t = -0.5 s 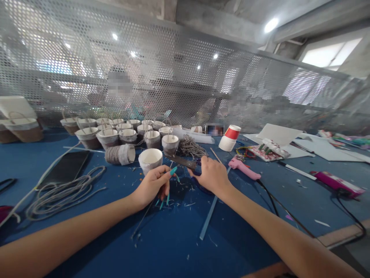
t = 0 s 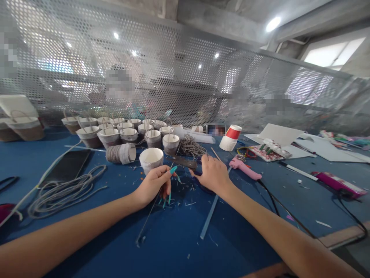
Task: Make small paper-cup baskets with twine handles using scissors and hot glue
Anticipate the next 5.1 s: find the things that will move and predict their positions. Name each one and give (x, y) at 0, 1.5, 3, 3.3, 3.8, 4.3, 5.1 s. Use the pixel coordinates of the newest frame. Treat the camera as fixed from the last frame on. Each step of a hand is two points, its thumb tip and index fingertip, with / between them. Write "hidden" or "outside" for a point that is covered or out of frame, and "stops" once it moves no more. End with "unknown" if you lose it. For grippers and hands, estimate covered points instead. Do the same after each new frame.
blue-handled scissors: (194, 166) (194, 168) (194, 166) (195, 166) (199, 161) (203, 170) (198, 175)
thin piece of twine: (156, 199) (156, 199) (157, 199) (157, 199) (156, 200) (165, 189) (168, 149)
left hand: (175, 170)/(175, 178) (173, 169)/(172, 175) (172, 170)/(175, 173) (172, 169)/(175, 173) (171, 167)/(175, 172) (173, 164)/(171, 167) (177, 160)/(171, 161)
right hand: (191, 169)/(203, 163) (191, 169)/(204, 167) (190, 168)/(203, 162) (192, 168)/(205, 165) (194, 164)/(207, 159) (192, 165)/(203, 169) (184, 171)/(190, 177)

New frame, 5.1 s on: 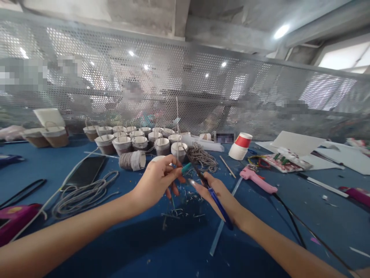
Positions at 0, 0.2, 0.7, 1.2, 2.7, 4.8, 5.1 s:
blue-handled scissors: (207, 185) (206, 191) (204, 190) (203, 192) (208, 185) hidden (218, 174)
thin piece of twine: (177, 158) (184, 167) (188, 181) (189, 192) (168, 202) (170, 209) (169, 208)
left hand: (186, 170)/(180, 170) (189, 178)/(185, 178) (197, 188)/(188, 183) (202, 189)/(190, 187) (193, 182)/(183, 185) (180, 179)/(180, 183) (178, 179)/(179, 183)
right hand: (193, 181)/(199, 187) (192, 187)/(194, 191) (190, 192)/(195, 194) (191, 191)/(197, 195) (195, 186)/(204, 200) unknown

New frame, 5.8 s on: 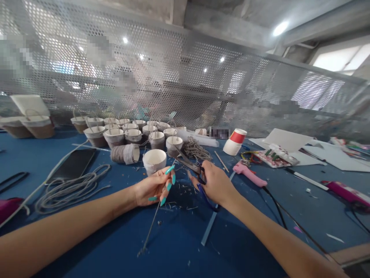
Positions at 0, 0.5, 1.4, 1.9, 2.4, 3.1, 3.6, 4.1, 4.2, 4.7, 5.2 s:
right hand: (192, 175)/(202, 175) (191, 175)/(202, 175) (188, 180)/(197, 184) (187, 181)/(197, 184) (186, 180)/(193, 184) (185, 177)/(192, 182) (184, 177)/(192, 182) (185, 177)/(194, 181) (185, 176)/(194, 182) (184, 177)/(189, 181) (185, 177)/(193, 183)

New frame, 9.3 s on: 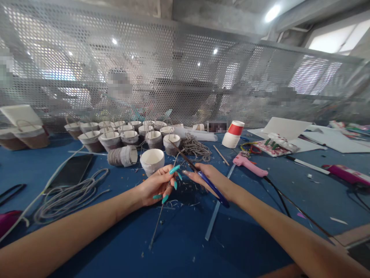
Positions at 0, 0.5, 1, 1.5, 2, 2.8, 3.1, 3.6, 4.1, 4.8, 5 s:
blue-handled scissors: (200, 173) (199, 173) (200, 172) (201, 173) (201, 172) (202, 173) (201, 175) (209, 165) (216, 163) (222, 169) (223, 171)
thin piece of twine: (164, 201) (163, 201) (163, 201) (163, 201) (163, 201) (171, 201) (181, 207) (159, 208) (158, 211) stops
left hand: (173, 172)/(174, 176) (173, 172)/(174, 176) (173, 171)/(174, 175) (172, 171)/(174, 175) (173, 172)/(174, 175) (178, 168)/(182, 169) (182, 175)/(177, 174) (179, 177)/(177, 158) (179, 180)/(181, 163) stops
right hand: (186, 175)/(195, 179) (186, 175)/(196, 181) (187, 175)/(194, 180) (188, 175)/(200, 179) (188, 175)/(200, 179) (190, 177)/(200, 179) (190, 180)/(204, 181) (201, 162)/(211, 167) (204, 167)/(214, 171) (214, 172)/(225, 179) (215, 171)/(227, 181)

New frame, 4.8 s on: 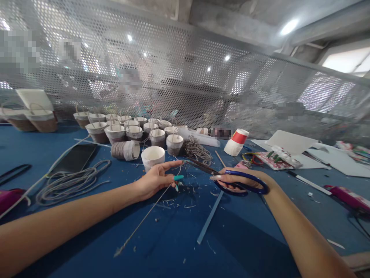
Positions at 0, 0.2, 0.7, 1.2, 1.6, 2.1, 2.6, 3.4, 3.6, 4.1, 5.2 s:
blue-handled scissors: (223, 175) (223, 177) (218, 182) (217, 182) (216, 182) (217, 182) (217, 181) (219, 183) (216, 183) (215, 184) (217, 173)
thin piece of twine: (154, 206) (153, 206) (150, 207) (147, 208) (147, 208) (148, 208) (147, 209) (143, 204) (141, 204) (138, 203) (162, 198)
left hand: (178, 179)/(181, 162) (178, 179)/(181, 162) (177, 180)/(182, 162) (178, 183)/(185, 165) (179, 184)/(186, 166) (180, 184)/(186, 166) (180, 185)/(187, 164) (178, 184)/(187, 162) (178, 186)/(188, 166) (177, 186)/(188, 167) (184, 176)/(186, 169)
right hand: (215, 177)/(224, 185) (216, 176)/(226, 188) (209, 182)/(222, 192) (208, 183)/(222, 193) (206, 188)/(221, 194) (208, 187)/(225, 194) (208, 184)/(225, 193) (215, 184)/(224, 196) (210, 184)/(222, 195) (207, 189)/(223, 196) (209, 177)/(219, 184)

